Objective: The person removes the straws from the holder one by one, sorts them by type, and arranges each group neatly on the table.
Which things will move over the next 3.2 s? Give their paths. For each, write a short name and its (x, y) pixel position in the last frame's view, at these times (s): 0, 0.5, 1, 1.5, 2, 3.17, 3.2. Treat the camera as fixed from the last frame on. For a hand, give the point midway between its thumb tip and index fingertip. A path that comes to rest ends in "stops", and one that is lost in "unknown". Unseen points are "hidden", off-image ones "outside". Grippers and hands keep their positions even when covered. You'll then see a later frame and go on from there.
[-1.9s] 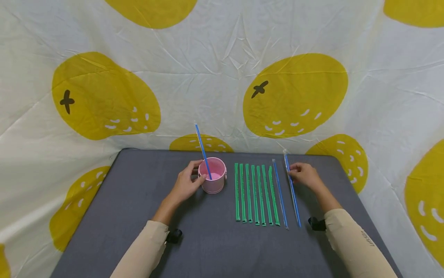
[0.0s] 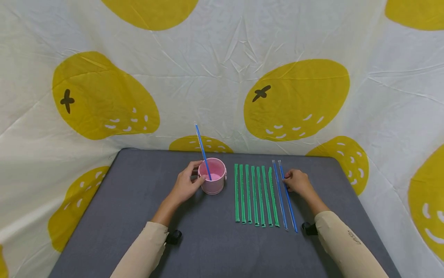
blue straw: (288, 197) (282, 189) stops
blue straw: (203, 152) (203, 152) (203, 152) (203, 152) (203, 152) (215, 147) (216, 146)
right hand: (290, 181) (289, 173) (257, 155) (221, 147) (208, 146) (218, 140) (219, 138)

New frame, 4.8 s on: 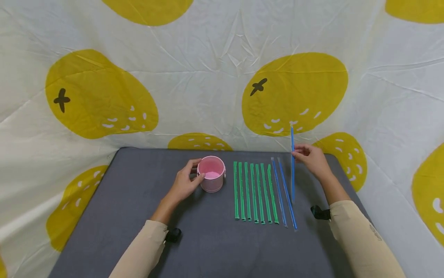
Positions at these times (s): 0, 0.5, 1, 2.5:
blue straw: (293, 164) (295, 186) (293, 191) (293, 193)
right hand: (298, 151) (298, 170) (296, 177) (296, 179)

